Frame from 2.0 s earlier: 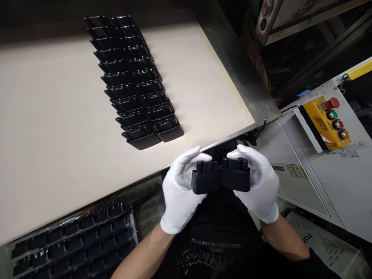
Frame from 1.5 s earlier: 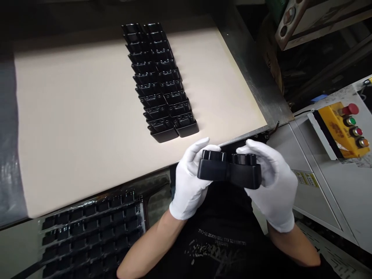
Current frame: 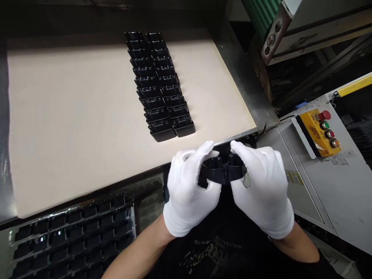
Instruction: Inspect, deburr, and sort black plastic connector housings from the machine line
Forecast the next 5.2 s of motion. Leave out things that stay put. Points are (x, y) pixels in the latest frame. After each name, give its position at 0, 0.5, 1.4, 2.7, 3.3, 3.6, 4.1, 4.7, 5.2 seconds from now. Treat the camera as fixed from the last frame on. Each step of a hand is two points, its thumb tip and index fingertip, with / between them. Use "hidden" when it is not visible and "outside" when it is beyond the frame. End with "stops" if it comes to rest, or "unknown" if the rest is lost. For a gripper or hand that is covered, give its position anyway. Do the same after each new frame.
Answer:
black plastic connector housing: (213, 170) (189, 183) (186, 183) (210, 174) (104, 150) (104, 154) (106, 152) (108, 148) (194, 174)
black plastic connector housing: (235, 168) (229, 162) (218, 169) (231, 163) (162, 14) (151, 27) (154, 29) stops
left hand: (209, 169)/(216, 141) (196, 187)/(207, 171) (209, 195)/(197, 171) (218, 173)/(217, 164) (124, 137)/(107, 139) (121, 136)/(111, 143) unknown
right hand: (240, 164)/(226, 149) (225, 168)/(215, 148) (202, 182)/(202, 170) (214, 165)/(201, 160) (149, 4)/(148, 3) (133, 9)/(134, 14) unknown

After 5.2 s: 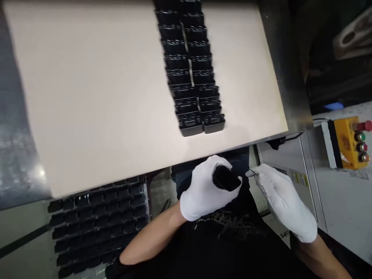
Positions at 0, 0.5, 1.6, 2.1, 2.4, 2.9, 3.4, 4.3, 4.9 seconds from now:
black plastic connector housing: (226, 178) (240, 171) (235, 181) (235, 188) (236, 178) (247, 179) (234, 172) hidden outside
slim metal deburring knife: (252, 173) (250, 176) hidden hidden hidden (279, 179) (318, 146) (293, 107) (293, 107)
left hand: (236, 174)/(230, 170) (254, 171)/(249, 167) (234, 182)/(235, 180) (230, 190)/(230, 189) (248, 181)/(241, 174) (275, 189)/(263, 177) (258, 182)/(241, 171) (166, 152)/(190, 162) outside
right hand: (257, 175)/(246, 180) (254, 177)/(262, 187) (243, 183)/(240, 193) (236, 191)/(238, 204) (277, 190)/(272, 208) (285, 177)/(266, 183) (316, 152)/(305, 158) (304, 151)/(288, 144) (257, 138)/(242, 136)

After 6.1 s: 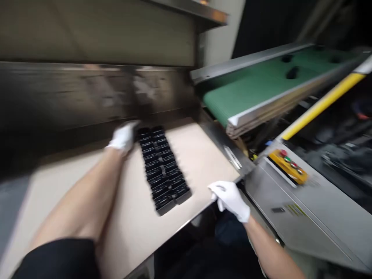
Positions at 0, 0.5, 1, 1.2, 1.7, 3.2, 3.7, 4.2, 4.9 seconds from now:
black plastic connector housing: hidden outside outside outside outside outside (245, 169) (64, 225) (76, 225)
black plastic connector housing: hidden outside outside outside outside outside (290, 168) (104, 196) (112, 200)
right hand: (206, 188)/(207, 194) (262, 221)/(253, 218) outside outside outside outside unknown

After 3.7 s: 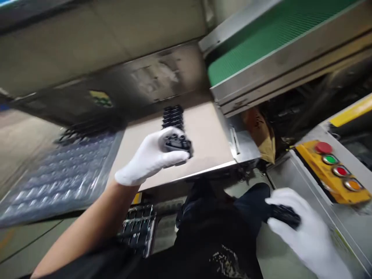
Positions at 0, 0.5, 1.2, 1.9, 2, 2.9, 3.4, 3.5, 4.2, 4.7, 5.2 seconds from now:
black plastic connector housing: (179, 146) (123, 154) (129, 157) (129, 157) (129, 157) hidden hidden hidden hidden hidden hidden
black plastic connector housing: (262, 164) (139, 146) (143, 149) stops
black plastic connector housing: (161, 162) (161, 162) (164, 163) (202, 191) (228, 200) outside hidden hidden hidden hidden hidden
black plastic connector housing: (176, 160) (176, 160) (177, 160) (237, 193) (256, 210) hidden hidden hidden hidden hidden hidden
left hand: (197, 155)/(188, 146) (131, 157)/(135, 152) (169, 165)/(167, 157) (205, 173)/(213, 186) (227, 175)/(242, 194) unknown

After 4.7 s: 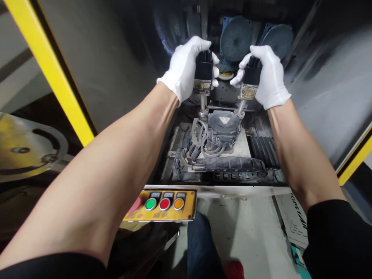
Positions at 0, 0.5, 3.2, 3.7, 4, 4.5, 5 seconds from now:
black plastic connector housing: (203, 67) (177, 69) hidden hidden hidden hidden hidden
left hand: (205, 43)/(211, 56) (120, 70)/(113, 102) unknown
right hand: (250, 48)/(241, 62) (245, 112)/(237, 114) outside outside outside unknown

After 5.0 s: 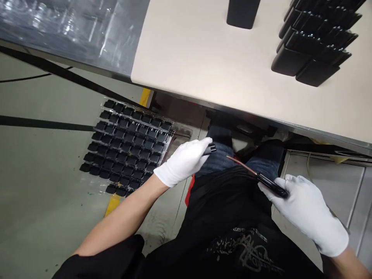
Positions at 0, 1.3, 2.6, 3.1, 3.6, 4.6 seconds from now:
black plastic connector housing: (243, 12) (243, 12) (243, 12) (243, 12) (243, 12) (198, 148)
left hand: (207, 153)/(210, 141) (212, 149)/(203, 132) unknown
right hand: (259, 186)/(275, 194) (263, 180)/(261, 178) unknown

